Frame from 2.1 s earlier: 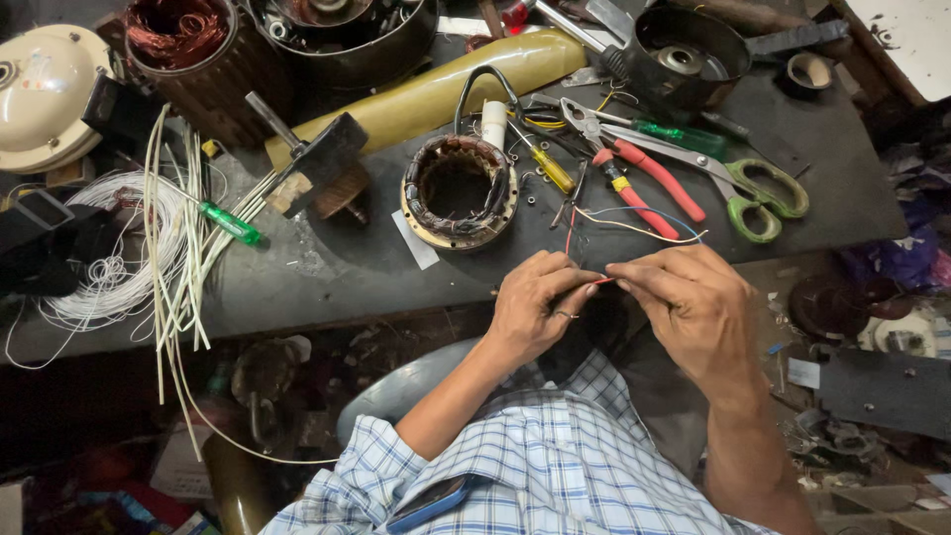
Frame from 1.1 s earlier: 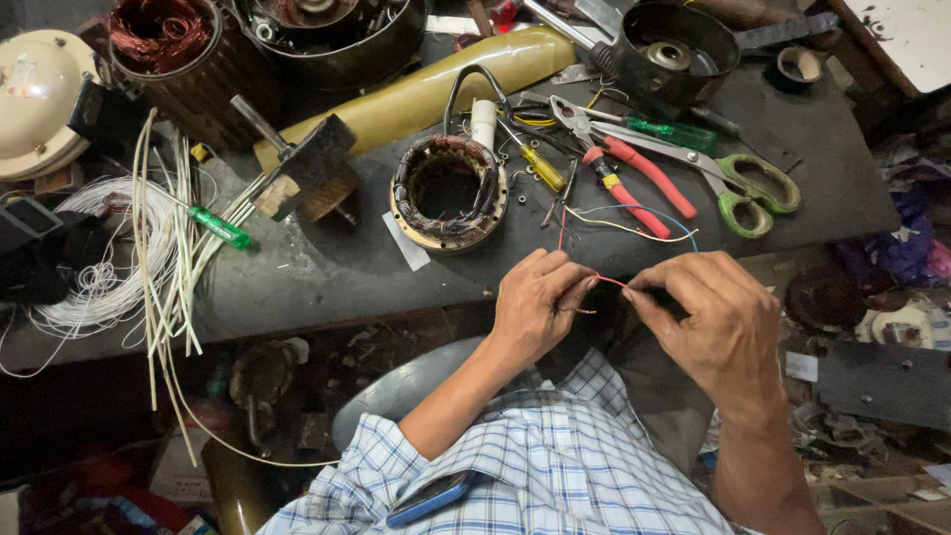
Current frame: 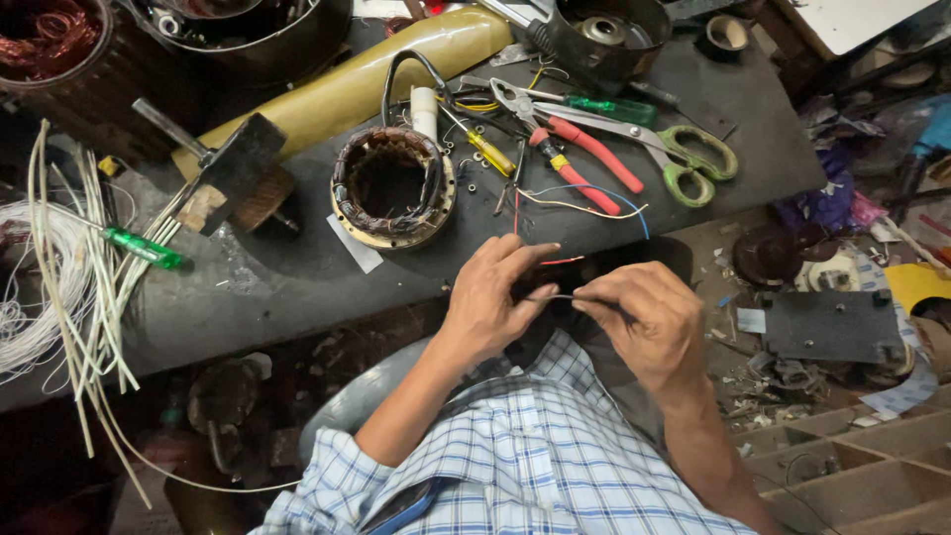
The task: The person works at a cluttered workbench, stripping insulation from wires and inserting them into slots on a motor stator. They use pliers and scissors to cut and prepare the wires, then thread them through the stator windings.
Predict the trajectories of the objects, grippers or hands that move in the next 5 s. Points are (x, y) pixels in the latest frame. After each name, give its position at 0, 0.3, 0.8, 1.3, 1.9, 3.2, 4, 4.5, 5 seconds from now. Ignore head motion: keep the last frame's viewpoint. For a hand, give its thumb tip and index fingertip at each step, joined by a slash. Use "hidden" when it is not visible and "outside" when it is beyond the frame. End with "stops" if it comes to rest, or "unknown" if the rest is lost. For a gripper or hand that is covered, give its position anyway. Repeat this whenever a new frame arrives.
cable with red and coloured lead wires: (517, 217) (522, 217) (519, 212) (523, 203) (522, 203) (504, 215) (488, 210) (477, 228) (478, 205)
left hand: (553, 293)/(552, 248) (555, 304)/(559, 260) (538, 276)/(551, 238) (541, 268)/(542, 215) (540, 270)/(538, 213) (506, 294)/(502, 248) (458, 273)/(452, 231) (456, 261)/(454, 230) (463, 270)/(446, 222)
right hand: (576, 304)/(587, 290) (583, 295)/(592, 281) (579, 272)/(582, 266) (591, 275)/(595, 251) (588, 259)/(574, 278) (521, 262)/(527, 252) (477, 245)/(481, 234) (480, 260)/(476, 257) (451, 272)/(438, 254)

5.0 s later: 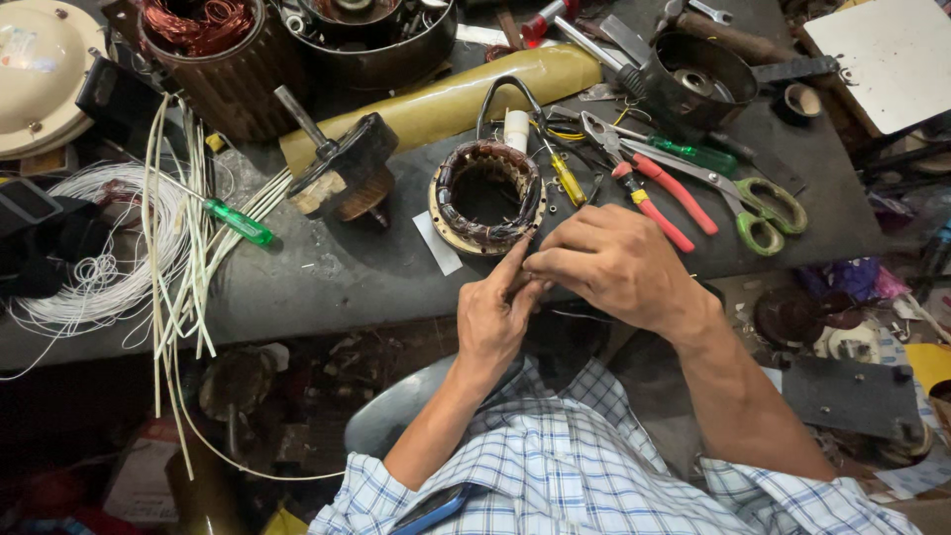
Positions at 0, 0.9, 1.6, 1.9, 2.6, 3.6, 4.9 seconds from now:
cable with red and coloured lead wires: (572, 223) (562, 224) (552, 229) (550, 232) (554, 230) (537, 229) (553, 230)
left hand: (538, 282)/(528, 235) (524, 253)/(485, 184) (521, 244)/(479, 175) (519, 241)/(479, 173) (511, 237)/(476, 170) (509, 236)/(470, 166) (515, 245)/(482, 171)
right hand: (546, 281)/(537, 263) (535, 247)/(541, 228) (538, 243)/(542, 229) (535, 245)/(538, 228) (532, 238)/(545, 222) (523, 241)/(532, 203) (539, 244)/(548, 213)

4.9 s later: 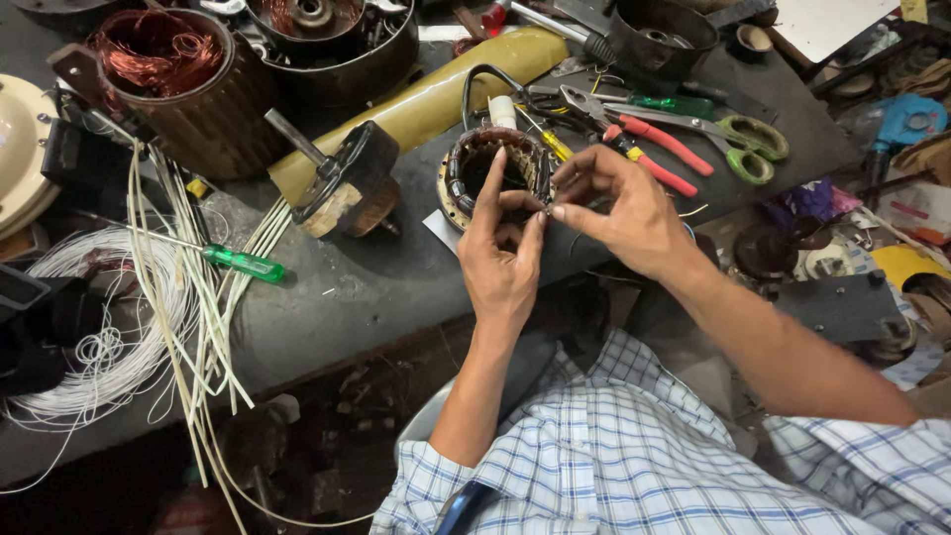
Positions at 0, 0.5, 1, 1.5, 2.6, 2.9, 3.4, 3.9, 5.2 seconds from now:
cable with red and coloured lead wires: (569, 199) (586, 206) (590, 175) (583, 158) stops
green-handled screwdriver: (232, 260) (232, 260) (232, 260) (232, 260) (232, 260) (232, 260) (204, 214) hidden (249, 180)
bunch of long cream insulation sleeves: (196, 305) (196, 305) (196, 305) (214, 335) (162, 319) (164, 302) (163, 314) (183, 306) (211, 239)
left hand: (541, 220)/(499, 154) (562, 225)/(553, 187) (591, 273)/(578, 209) (245, 384)/(158, 385) (178, 409)/(83, 446) (147, 442)/(52, 485) (159, 438)/(62, 468) (201, 415)/(128, 409) (389, 291)/(320, 250)
right hand: (561, 214)/(563, 184) (614, 212)/(614, 191) (618, 192)/(583, 174) (673, 150)/(653, 135) (217, 380)/(163, 368) (218, 289)/(169, 284) (220, 285)/(154, 261) (133, 235)/(120, 244) (420, 271)/(412, 251)

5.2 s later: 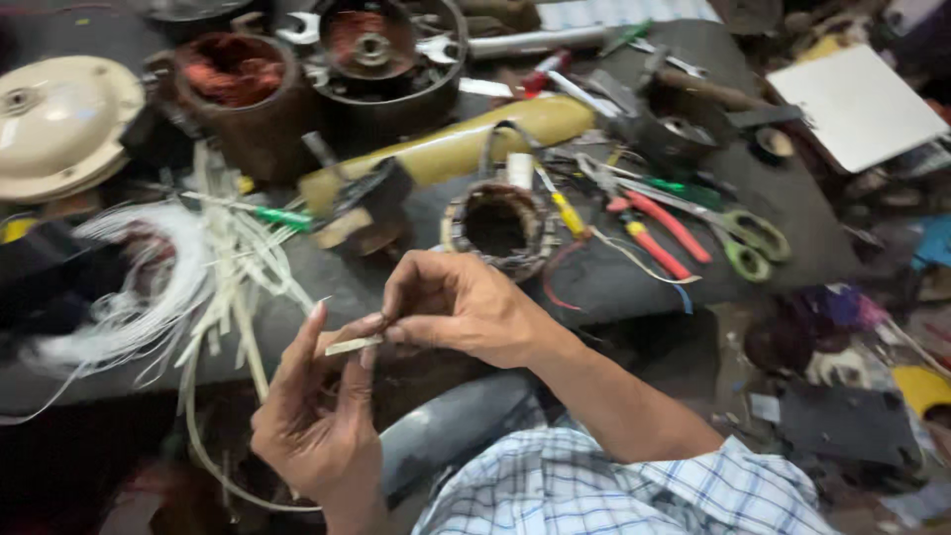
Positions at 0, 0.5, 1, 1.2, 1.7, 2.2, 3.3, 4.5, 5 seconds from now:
green-handled scissors: (716, 223) (745, 205) (770, 237) (765, 275) (711, 266) (727, 266) (736, 266) (901, 223) (901, 223)
short white insulation sleeve: (354, 345) (604, 231) (615, 167) (636, 176) (666, 196) (678, 192) (657, 208) (672, 203) (724, 232)
left hand: (364, 347)/(309, 304) (592, 230)/(574, 179) (628, 173)/(609, 137) (636, 175)/(615, 142) (666, 195)/(634, 154) (676, 195)/(645, 142) (672, 204)/(618, 154) (682, 196)/(680, 156) (717, 219)/(712, 179)
right hand: (394, 333)/(391, 314) (751, 245)/(750, 208) (755, 304)/(764, 239) (725, 352)/(704, 291) (664, 312)/(648, 269) (683, 319)/(650, 273) (687, 306)/(654, 275) (742, 229)/(755, 195) (731, 235)/(751, 220)

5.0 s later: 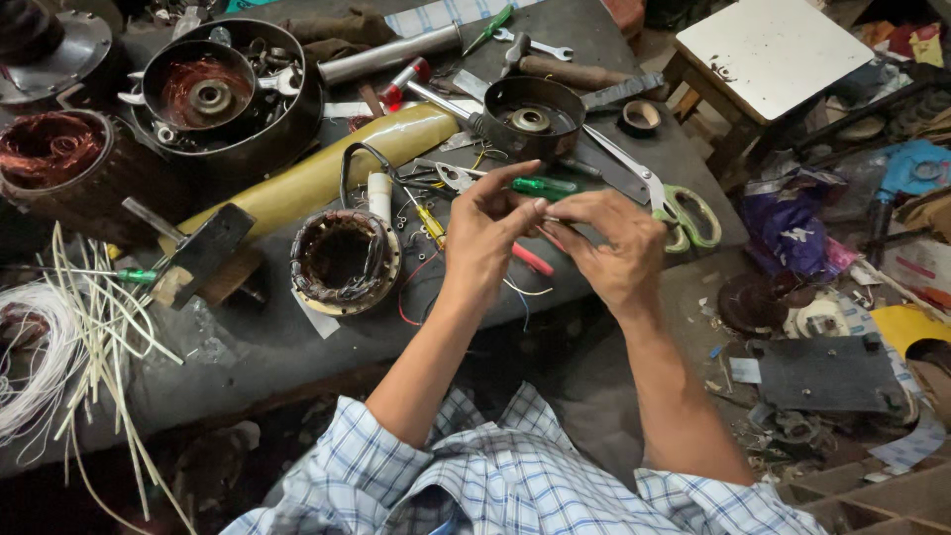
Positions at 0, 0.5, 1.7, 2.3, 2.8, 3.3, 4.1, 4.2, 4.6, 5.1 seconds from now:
short white insulation sleeve: (547, 218) (549, 326) hidden (500, 346) (535, 345) (535, 348) (528, 347) (532, 346) (544, 338) (545, 328)
left hand: (545, 205)/(539, 163) (542, 333)/(548, 270) (455, 356)/(456, 325) (498, 356)/(493, 329) (527, 357)/(527, 342) (528, 359)/(532, 345) (524, 360)/(526, 348) (525, 361)/(531, 351) (526, 356)/(530, 350) (534, 346)/(535, 345)
right hand: (548, 221)/(555, 204) (557, 330)/(565, 323) (507, 285)/(517, 282) (509, 353)/(514, 337) (538, 355)/(539, 334) (542, 351)/(550, 317) (542, 342)/(544, 338) (544, 343)/(546, 336) (541, 342)/(542, 334) (541, 335)/(544, 326)

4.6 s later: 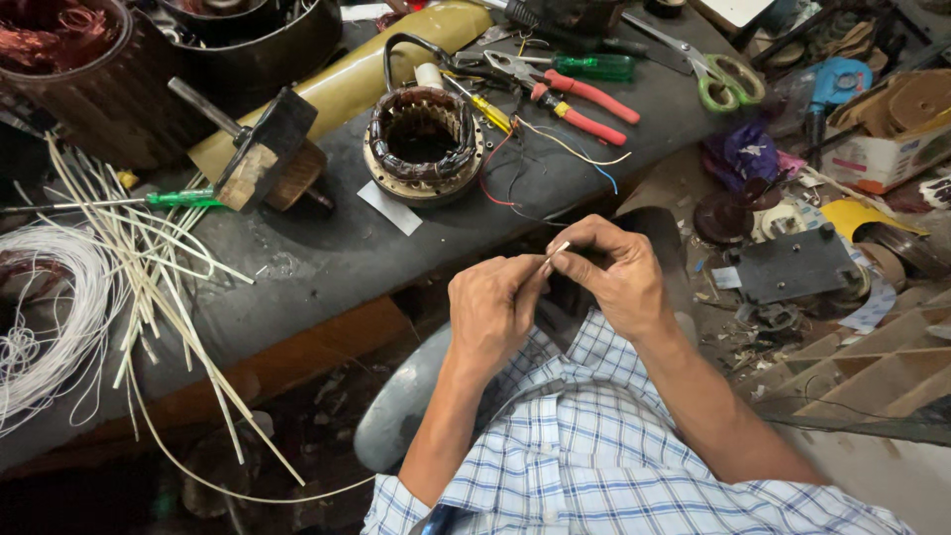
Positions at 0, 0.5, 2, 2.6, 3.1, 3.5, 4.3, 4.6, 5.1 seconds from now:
short white insulation sleeve: (559, 251) (557, 243) hidden (631, 130) (603, 171) (601, 174) (597, 176) stops
left hand: (546, 269)/(547, 265) (551, 260)/(550, 262) (554, 195)/(546, 135) (546, 191)/(532, 131) stops
right hand: (555, 258)/(554, 251) (554, 251)/(554, 244) (584, 183)/(593, 167) (629, 145)/(620, 137) (601, 177)/(610, 158) (599, 177)/(607, 163) (590, 177)/(601, 167) (587, 181)/(600, 166) (585, 185)/(597, 167)

